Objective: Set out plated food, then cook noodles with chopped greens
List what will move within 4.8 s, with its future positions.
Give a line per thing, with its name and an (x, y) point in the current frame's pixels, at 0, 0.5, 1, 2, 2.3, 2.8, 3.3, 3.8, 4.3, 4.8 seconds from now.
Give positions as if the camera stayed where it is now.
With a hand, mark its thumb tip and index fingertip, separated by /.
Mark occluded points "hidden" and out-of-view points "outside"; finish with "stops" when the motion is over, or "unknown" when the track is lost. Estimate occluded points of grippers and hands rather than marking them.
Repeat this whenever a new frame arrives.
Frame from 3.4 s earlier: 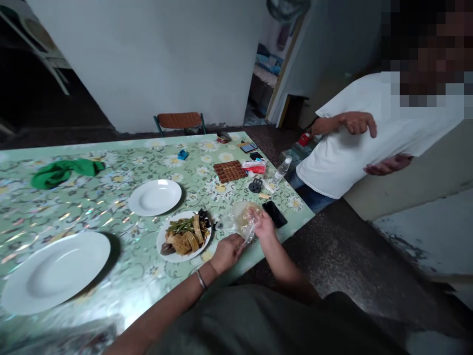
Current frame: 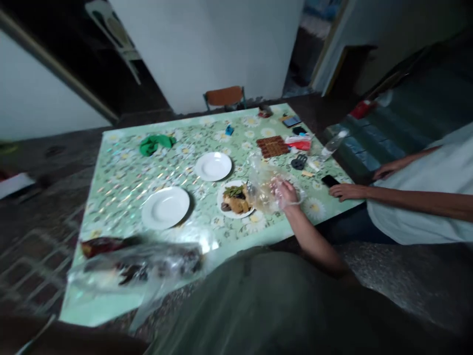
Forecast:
large clear plastic carrier bag: (140, 271) (140, 271) (136, 279) (145, 278) (124, 281) (130, 272) stops
small clear bag for long brown meat pieces: hidden hidden hidden (131, 278) (132, 265) (179, 231) (187, 240) (183, 243) (188, 242) (189, 239)

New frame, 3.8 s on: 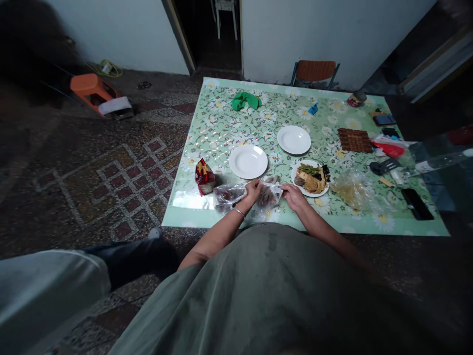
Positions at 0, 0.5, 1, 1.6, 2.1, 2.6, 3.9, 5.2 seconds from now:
small clear bag for long brown meat pieces: (270, 194) (276, 194) (276, 193) (272, 192) (272, 192) (270, 190) (248, 156) (250, 151)
left hand: (261, 184)/(261, 188) (273, 189)/(275, 186) (273, 193)/(272, 190) (265, 192)/(260, 192) (260, 193)/(258, 196) (257, 200)/(255, 188) unknown
right hand: (280, 186)/(281, 188) (281, 183)/(283, 185) (279, 184)/(282, 185) (279, 187)/(278, 181) (286, 175)/(289, 178) unknown

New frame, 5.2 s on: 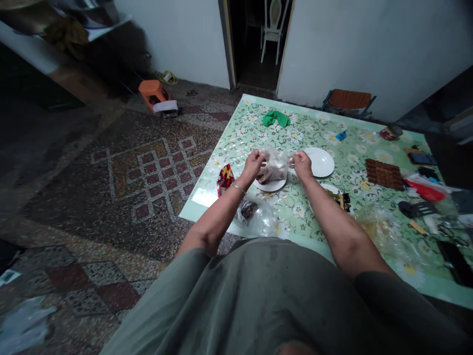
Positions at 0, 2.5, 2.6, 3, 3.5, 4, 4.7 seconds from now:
clear plastic bag with yellow sauce stains: (377, 230) (377, 230) (377, 230) (377, 230) (377, 230) (382, 236) (371, 241)
small clear bag for long brown meat pieces: (274, 166) (286, 161) (291, 176) (362, 224) outside outside (459, 251)
left hand: (267, 154)/(262, 158) (296, 176)/(290, 176) (303, 197)/(301, 193) (328, 240)/(327, 235) (397, 229)/(390, 228) (411, 225)/(404, 221) (393, 248)/(385, 247)
right hand: (293, 153)/(294, 156) (299, 171)/(295, 168) (305, 183)/(303, 183) (393, 241)/(405, 240) outside outside outside

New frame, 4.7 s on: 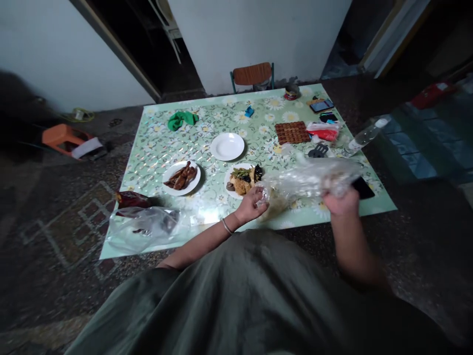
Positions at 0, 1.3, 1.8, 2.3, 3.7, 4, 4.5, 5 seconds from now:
clear plastic bag with yellow sauce stains: (275, 200) (225, 200) (211, 200) stops
small clear bag for long brown meat pieces: (321, 180) (217, 198) (190, 184) stops
small clear bag for dark meat chunks: (161, 224) (161, 224) (161, 224) (158, 230) (287, 209) stops
left hand: (268, 203)/(264, 205) (170, 258)/(171, 239) (141, 228)/(145, 225) (146, 231)/(147, 227) (282, 206)/(283, 205) (284, 208)/(282, 208) (285, 210)/(282, 205) (285, 202)/(282, 205)
right hand: (334, 178)/(333, 174) (195, 225)/(195, 224) (95, 258)/(88, 247) (152, 255)/(155, 249) (292, 205)/(287, 200) (290, 205)/(286, 204) (291, 206)/(288, 204) (289, 200)/(290, 202)

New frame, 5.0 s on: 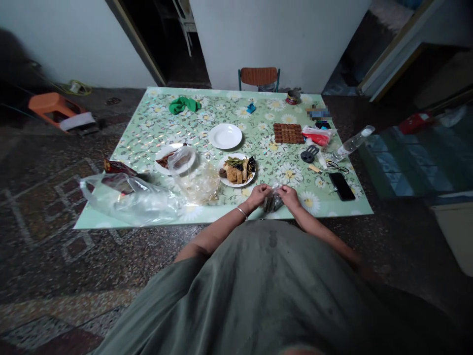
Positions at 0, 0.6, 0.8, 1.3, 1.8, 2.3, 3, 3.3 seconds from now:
left hand: (272, 190)/(270, 193) (267, 183)/(264, 185) (270, 185)/(267, 186) (259, 183)/(260, 188) (273, 192)/(267, 189) (264, 188)/(262, 182) (269, 201)/(271, 190) (252, 184)/(254, 186)
right hand: (277, 190)/(277, 193) (279, 187)/(277, 187) (271, 189)/(271, 190) (279, 187)/(279, 192) (280, 181)/(279, 188) (281, 181)/(278, 183) (288, 193)/(283, 188) (303, 187)/(304, 192)

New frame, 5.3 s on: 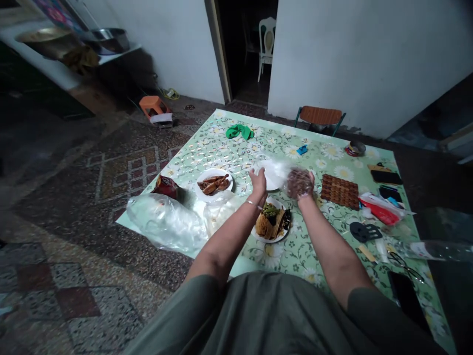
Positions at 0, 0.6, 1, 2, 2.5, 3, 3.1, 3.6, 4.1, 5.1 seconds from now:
small clear bag for dark meat chunks: hidden (269, 173) (271, 170) (270, 161) (268, 159) (268, 157) (270, 154) (272, 149) (275, 147) (317, 204)

